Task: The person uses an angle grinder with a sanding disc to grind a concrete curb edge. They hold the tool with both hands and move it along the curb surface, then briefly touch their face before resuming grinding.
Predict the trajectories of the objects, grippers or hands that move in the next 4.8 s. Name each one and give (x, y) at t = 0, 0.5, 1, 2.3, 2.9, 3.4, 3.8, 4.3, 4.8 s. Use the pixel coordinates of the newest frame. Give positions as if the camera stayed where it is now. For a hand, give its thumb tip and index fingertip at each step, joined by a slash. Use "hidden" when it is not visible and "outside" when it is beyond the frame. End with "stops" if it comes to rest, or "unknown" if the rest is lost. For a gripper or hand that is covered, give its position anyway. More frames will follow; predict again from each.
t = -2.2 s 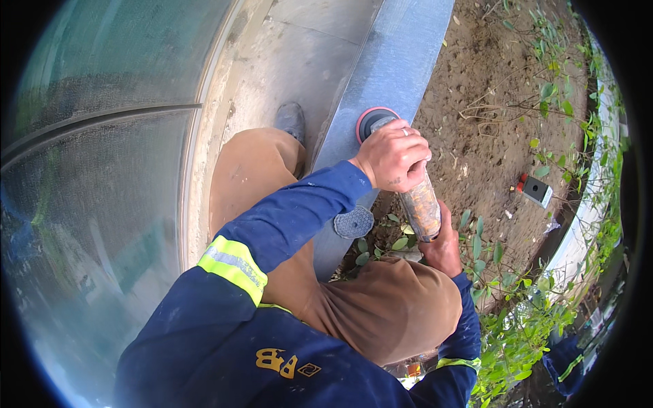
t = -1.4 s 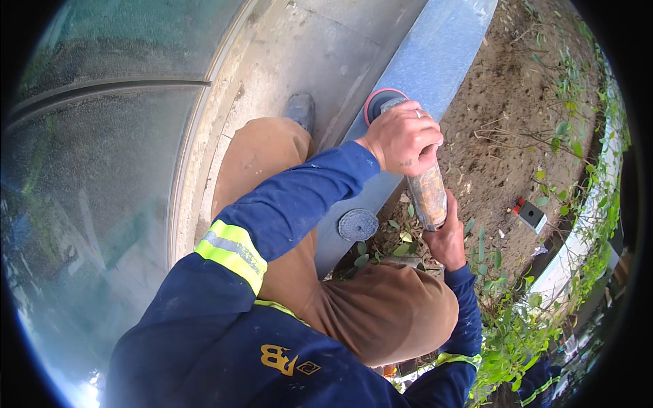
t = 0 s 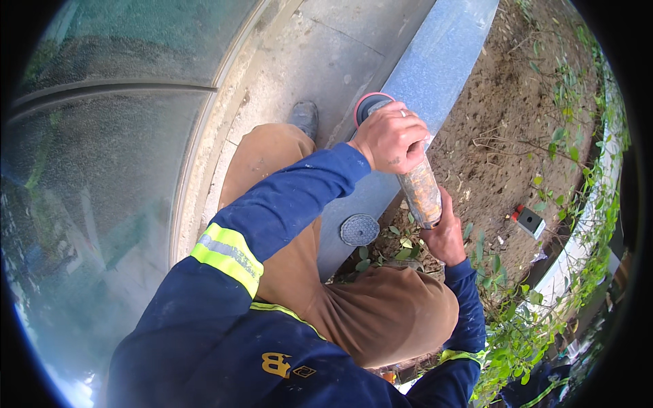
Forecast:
angle grinder with red-rimmed sanding disc: (414, 171) (420, 171) (422, 186) (427, 201) (431, 198) (427, 201) (440, 194) (432, 218) (430, 205)
left hand: (417, 143)/(423, 140) (424, 143)/(429, 140) (429, 164)/(433, 161) (437, 181)/(443, 178) (442, 182)/(446, 178) (439, 179)/(442, 177) (455, 173)/(456, 171) (448, 197)/(452, 196) (444, 182)/(449, 180)
right hand: (424, 224)/(439, 186) (426, 225)/(442, 186) (427, 237)/(444, 200) (426, 249)/(446, 216) (428, 250)/(448, 216) (428, 250)/(446, 216) (435, 246)/(455, 212) (425, 261)/(445, 232) (428, 252)/(446, 221)

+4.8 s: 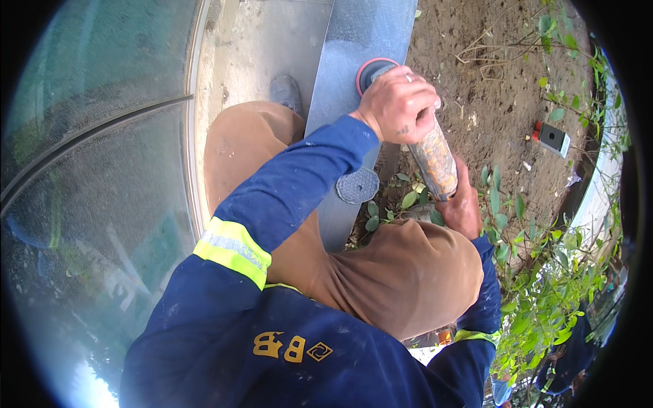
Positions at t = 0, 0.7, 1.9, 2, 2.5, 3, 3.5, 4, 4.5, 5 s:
angle grinder with red-rimmed sanding disc: (425, 141) (432, 134) (423, 113) (425, 123) (420, 112) (416, 102) (417, 98) (414, 100) (414, 102) (403, 105)
left hand: (429, 109)/(434, 106) (437, 100)/(441, 99) (429, 91)/(432, 77) (427, 100)/(433, 86) (424, 84)/(425, 73) (419, 75)/(420, 64) (418, 70)/(417, 59) (410, 67)/(411, 57) (411, 70)/(410, 59) (395, 74)/(393, 63)
right hand: (441, 195)/(453, 155) (442, 190)/(457, 149) (438, 174)/(451, 130) (439, 182)/(451, 138) (437, 175)/(450, 128) (437, 168)/(448, 120) (437, 163)/(448, 115) (436, 161)/(444, 114) (438, 163)/(446, 114) (432, 165)/(436, 114)

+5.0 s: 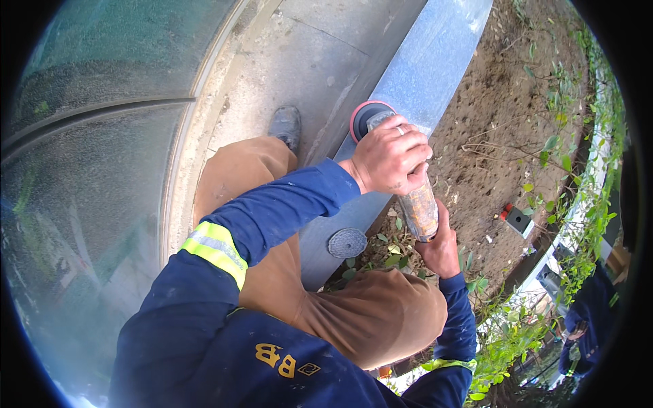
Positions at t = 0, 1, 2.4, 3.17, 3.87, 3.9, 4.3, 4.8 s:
angle grinder with red-rimmed sanding disc: (413, 187) (419, 174) (411, 197) (421, 178) (416, 194) (417, 191) (407, 193) (413, 173)
left hand: (420, 164)/(424, 155) (428, 151)/(432, 141) (420, 177)/(424, 168) (430, 153)/(436, 145) (424, 170)/(430, 162) (425, 166)/(430, 157) (413, 171)/(418, 162) (418, 145)/(423, 138)
right hand: (418, 237)/(435, 197) (421, 225)/(439, 188) (413, 242)/(431, 208) (420, 225)/(439, 190) (418, 238)/(436, 203) (419, 235)/(436, 200) (413, 239)/(430, 202) (416, 222)/(433, 184)

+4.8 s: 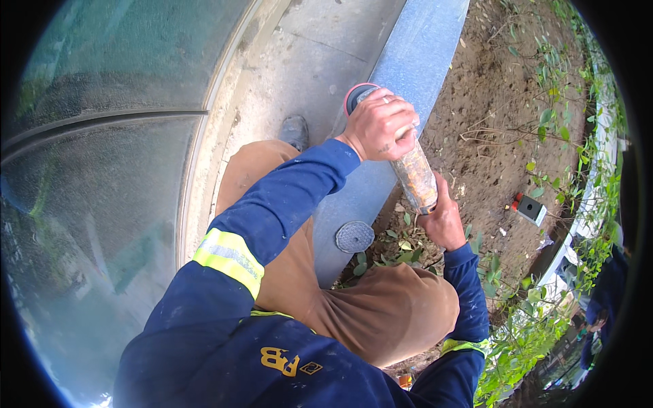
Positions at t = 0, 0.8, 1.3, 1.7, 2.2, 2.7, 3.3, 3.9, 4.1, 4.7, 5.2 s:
angle grinder with red-rimmed sanding disc: (410, 161) (405, 170) (405, 161) (417, 171) (415, 187) (416, 193) (424, 196) (431, 182) (427, 191) (436, 182) (423, 208)
left hand: (410, 132)/(414, 124) (403, 144)/(408, 134) (405, 134)/(409, 125) (418, 147)/(422, 137) (419, 165)/(422, 156) (423, 171)/(426, 162) (441, 174)/(435, 169) (449, 153)/(444, 149) (444, 166)/(442, 162) (453, 158)/(451, 153) (441, 184)/(439, 180)
right hand: (421, 212)/(433, 172) (419, 221)/(429, 180) (419, 213)/(430, 173) (425, 222)/(439, 183) (425, 235)/(438, 197) (424, 239)/(439, 203) (426, 245)/(443, 209) (426, 228)/(446, 194) (422, 237)/(443, 203) (430, 234)/(450, 199) (422, 251)/(441, 218)

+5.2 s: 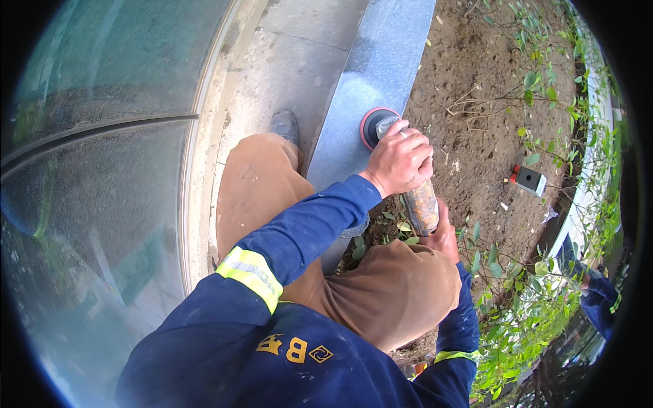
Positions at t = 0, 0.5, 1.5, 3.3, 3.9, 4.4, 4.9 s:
angle grinder with red-rimmed sanding disc: (415, 185) (424, 172) (413, 172) (423, 155) (402, 155) (414, 150) (406, 163)
left hand: (429, 158)/(427, 154) (437, 145)/(434, 141) (424, 139)/(422, 137) (438, 124)/(435, 122) (409, 122)/(407, 120) (421, 117)/(417, 115) (411, 128)/(409, 125)
right hand: (420, 230)/(436, 195) (425, 222)/(442, 187) (420, 221)/(434, 183) (428, 210)/(444, 171) (417, 206)/(427, 166) (422, 202)/(435, 162) (416, 209)/(429, 170)

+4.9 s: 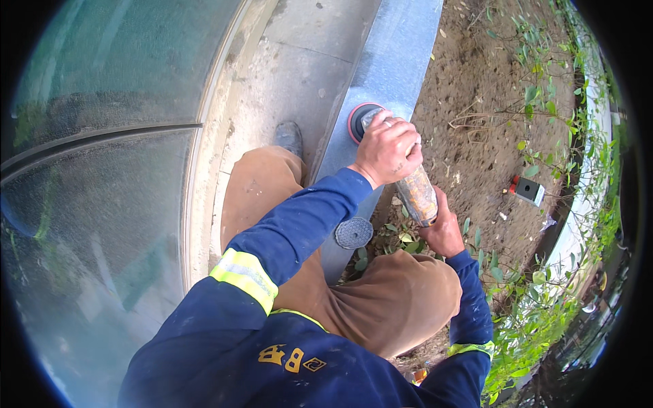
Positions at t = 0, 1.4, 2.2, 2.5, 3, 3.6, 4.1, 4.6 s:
angle grinder with red-rimmed sanding disc: (410, 177) (507, 185) outside outside hidden hidden hidden (491, 293)
left hand: (416, 144)/(414, 141) (531, 207)/(539, 200) (317, 167)/(322, 162) (335, 175)/(339, 166) (338, 236)/(366, 215) (226, 148)/(245, 123) (233, 165)/(247, 136) (366, 181)/(381, 158)
right hand: (419, 222)/(431, 184) (471, 250)/(506, 212) outside outside unknown

